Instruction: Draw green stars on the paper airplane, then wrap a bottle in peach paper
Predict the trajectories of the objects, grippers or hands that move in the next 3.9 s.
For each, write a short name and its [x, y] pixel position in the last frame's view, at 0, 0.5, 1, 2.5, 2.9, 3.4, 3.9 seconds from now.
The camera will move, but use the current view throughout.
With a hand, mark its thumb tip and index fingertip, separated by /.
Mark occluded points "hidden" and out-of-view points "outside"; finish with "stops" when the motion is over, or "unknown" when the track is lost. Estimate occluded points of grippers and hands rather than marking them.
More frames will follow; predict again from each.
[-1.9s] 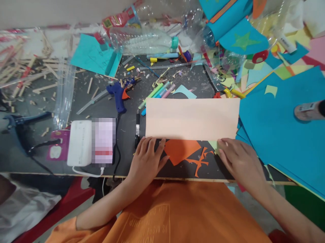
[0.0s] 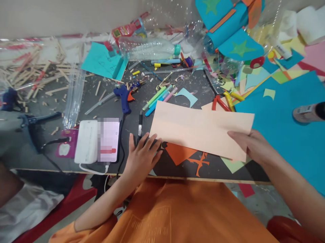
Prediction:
large peach paper sheet: [202, 131] [200, 71] [199, 95] hidden [146, 80] [149, 81] [146, 79]
scissors with red and yellow handles: [220, 98] [220, 98] [220, 98] [220, 100] [211, 126] [212, 126] [229, 143]
left hand: [158, 149]/[162, 140] [187, 119]/[179, 97] [189, 117]/[179, 102] unknown
right hand: [227, 131]/[227, 130] [219, 106]/[209, 100] [198, 121]/[189, 117] [215, 117]/[212, 116] [216, 142]/[215, 132] [216, 134]/[214, 125] [238, 154]/[220, 144]

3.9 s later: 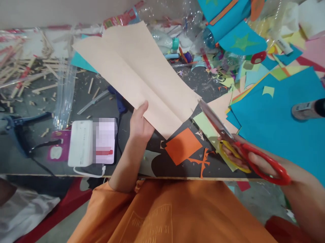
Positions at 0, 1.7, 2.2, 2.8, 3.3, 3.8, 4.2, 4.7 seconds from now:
large peach paper sheet: [142, 76] [145, 76] [146, 76] [145, 76] [149, 81] [153, 84] [153, 83] [156, 87]
scissors with red and yellow handles: [231, 142] hidden [215, 147] [213, 146] [216, 150] [212, 146] [211, 146] [213, 152]
left hand: [147, 100]/[149, 95] [148, 102]/[152, 97] [148, 103]/[151, 99] [148, 103]/[151, 93] [153, 105]/[153, 98] [156, 106]/[158, 100] [156, 107]/[159, 100] [153, 103]/[158, 101]

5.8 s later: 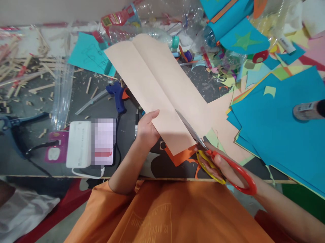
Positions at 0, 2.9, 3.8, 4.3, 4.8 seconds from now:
large peach paper sheet: [161, 91] [178, 89] [181, 99] [185, 99] [183, 97]
left hand: [156, 111]/[163, 104] [164, 112]/[169, 114] [160, 108]/[166, 108] [162, 109]/[169, 112] [158, 109]/[167, 107]
right hand: [212, 154]/[191, 152] [204, 149]/[194, 151] unknown

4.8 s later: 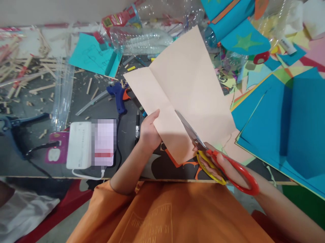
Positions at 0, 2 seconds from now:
large peach paper sheet: [184, 98] [194, 104]
left hand: [159, 110]/[168, 108] [168, 113]/[175, 116]

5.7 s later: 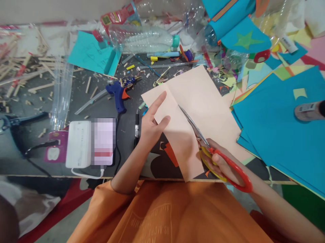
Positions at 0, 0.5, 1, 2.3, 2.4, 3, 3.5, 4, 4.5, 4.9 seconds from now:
large peach paper sheet: [198, 118] [203, 122] [204, 121] [207, 125] [208, 123] [208, 125] [214, 127] [214, 127] [216, 128] [222, 131]
scissors with red and yellow handles: hidden hidden [210, 144] [208, 140] [207, 140] [206, 139] [207, 137] [206, 136] [206, 136] [210, 126]
left hand: [173, 117]/[166, 94] [178, 121]/[173, 97] [179, 122]/[174, 97] [182, 125]/[178, 99] [182, 125]/[178, 99] [182, 125]/[178, 99] [186, 128]/[183, 103] [186, 127]/[183, 103] [186, 126]/[183, 102] [168, 112]/[167, 102]

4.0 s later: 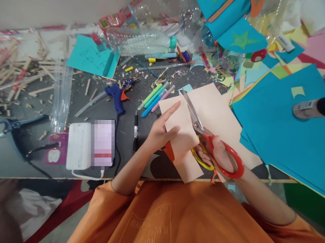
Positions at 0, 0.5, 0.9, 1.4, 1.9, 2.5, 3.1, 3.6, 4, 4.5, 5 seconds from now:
large peach paper sheet: [212, 127] [214, 128] [220, 130] [220, 130] [220, 130] [220, 130] [220, 130] [220, 130] [220, 130] [215, 131] [210, 128]
narrow peach paper strip: hidden hidden [173, 129] [182, 139] [181, 144] stops
scissors with red and yellow handles: [204, 136] [204, 136] [208, 126] [209, 122] [185, 137] [177, 138] [173, 138] stops
clear plastic bottle with green cap: [143, 41] [143, 41] [143, 41] [143, 41] [143, 41] [143, 41] [140, 41] [144, 34] [177, 110] [166, 94] [151, 89]
left hand: [184, 127]/[181, 103] [184, 127]/[181, 103] [167, 112]/[165, 103] [174, 120]/[172, 109] [157, 111]/[163, 97] [179, 120]/[186, 117] [179, 123]/[184, 120] [164, 111]/[168, 105] [167, 112]/[175, 105] [162, 110]/[171, 102] [146, 101]/[161, 103]
right hand: [218, 133]/[200, 149] [214, 134]/[199, 147] [214, 118]/[196, 127] [204, 124]/[197, 128] [188, 151]/[187, 130] [177, 157]/[178, 133] [168, 37]/[168, 28] [160, 56]/[165, 25] [187, 98]/[177, 83] [209, 105]/[219, 100] [197, 100]/[204, 102]

